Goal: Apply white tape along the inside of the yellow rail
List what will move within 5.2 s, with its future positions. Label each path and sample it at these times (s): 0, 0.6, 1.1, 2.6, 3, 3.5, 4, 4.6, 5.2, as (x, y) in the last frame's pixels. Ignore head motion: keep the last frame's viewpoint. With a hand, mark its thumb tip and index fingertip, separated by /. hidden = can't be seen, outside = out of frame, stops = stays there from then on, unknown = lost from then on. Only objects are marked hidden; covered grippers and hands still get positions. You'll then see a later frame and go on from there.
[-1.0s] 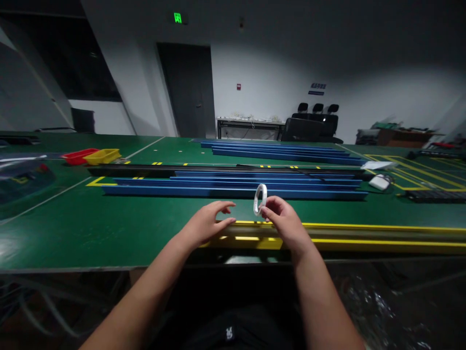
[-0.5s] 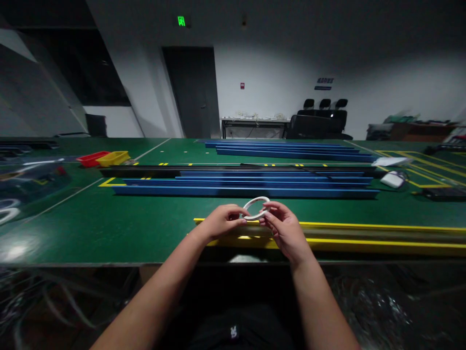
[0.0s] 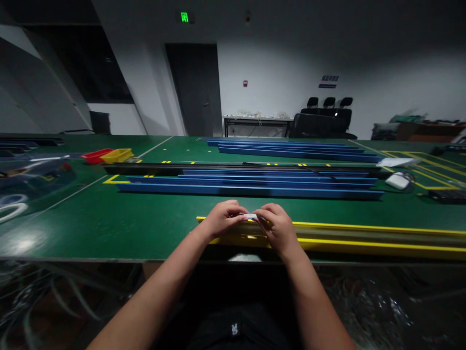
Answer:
white tape roll: (252, 216) (253, 214) (254, 213) (270, 219) (270, 228) (277, 228) (290, 228) (305, 228) (302, 227)
left hand: (248, 217)/(250, 216) (247, 214)/(247, 213) (241, 212)/(245, 213) (204, 212)/(203, 213) (199, 220)/(196, 224) (201, 227)/(196, 230) (201, 228)/(197, 230) (199, 229)/(197, 230) (204, 227)/(207, 224)
right hand: (258, 218)/(253, 216) (258, 218)/(255, 217) (262, 218)/(258, 213) (263, 217)/(264, 219) (262, 225)/(268, 224) (270, 230)/(278, 224) (269, 230)/(277, 225) (273, 226)/(274, 224) (275, 224)/(273, 223)

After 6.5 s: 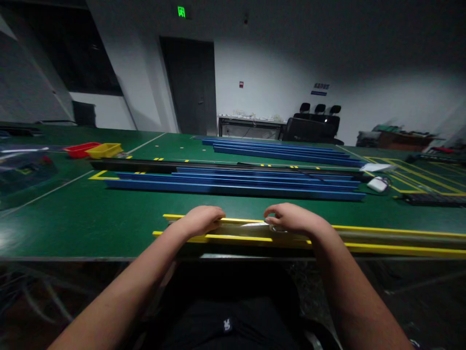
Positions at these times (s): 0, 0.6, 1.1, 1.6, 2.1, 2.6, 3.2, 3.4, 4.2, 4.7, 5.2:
white tape roll: (277, 227) (300, 226) (295, 225) (295, 227) (278, 230) (289, 230) (301, 231) (302, 231) (280, 231) (307, 233) (306, 234)
long yellow rail: (309, 236) (297, 237) (298, 237) (297, 235) (273, 236) (263, 236) (261, 234) (260, 235) (247, 235) stops
left hand: (220, 225)/(220, 225) (193, 225)/(192, 224) (220, 227)/(219, 225) (248, 230)/(246, 226) (218, 226)/(215, 225) (192, 228)/(187, 226) (239, 233)/(240, 229) (246, 233)/(248, 231) (201, 228)/(199, 226) (212, 230)/(211, 228) (250, 233)/(250, 231)
right hand: (267, 220)/(266, 219) (265, 229)/(271, 224) (267, 227)/(267, 225) (267, 225)/(267, 225) (267, 222)/(267, 221) (266, 230)/(273, 230) (268, 230)/(270, 229) (266, 231)/(271, 230) (271, 231)/(282, 228) (272, 232)/(275, 229) (272, 231)/(276, 230)

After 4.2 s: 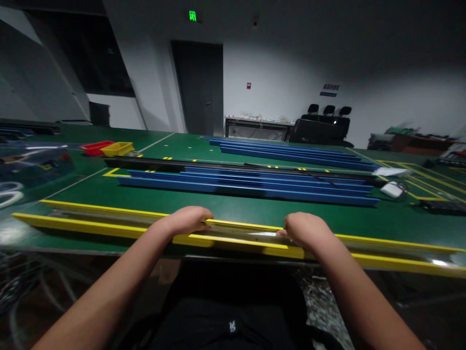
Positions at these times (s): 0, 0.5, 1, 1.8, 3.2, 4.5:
white tape roll: (288, 234) (317, 238) (317, 239) (286, 237) (312, 239) (316, 238)
long yellow rail: (255, 237) (253, 237) (252, 238) (219, 235) (205, 232) (179, 230)
left hand: (209, 227)/(206, 226) (220, 230)/(219, 228) (257, 235)/(258, 233) (211, 229)/(209, 228) (260, 237)/(261, 235) (224, 231)/(222, 230)
right hand: (280, 233)/(291, 231) (280, 235)/(284, 232) (281, 234)/(284, 233) (278, 232)/(280, 229) (278, 233)/(279, 234) (279, 234)/(282, 233)

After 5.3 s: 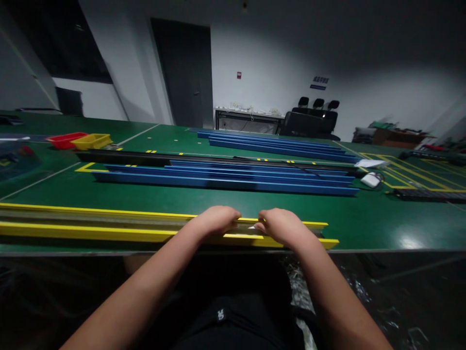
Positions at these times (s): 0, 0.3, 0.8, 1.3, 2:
white tape roll: (261, 227) (270, 224) hidden hidden (273, 227)
long yellow rail: (164, 226) (145, 225) (130, 224) (133, 224) (134, 225)
left hand: (236, 226)/(235, 225) (208, 224)/(207, 223) (187, 221)/(185, 221) (223, 223)/(222, 221) (216, 223)/(215, 223)

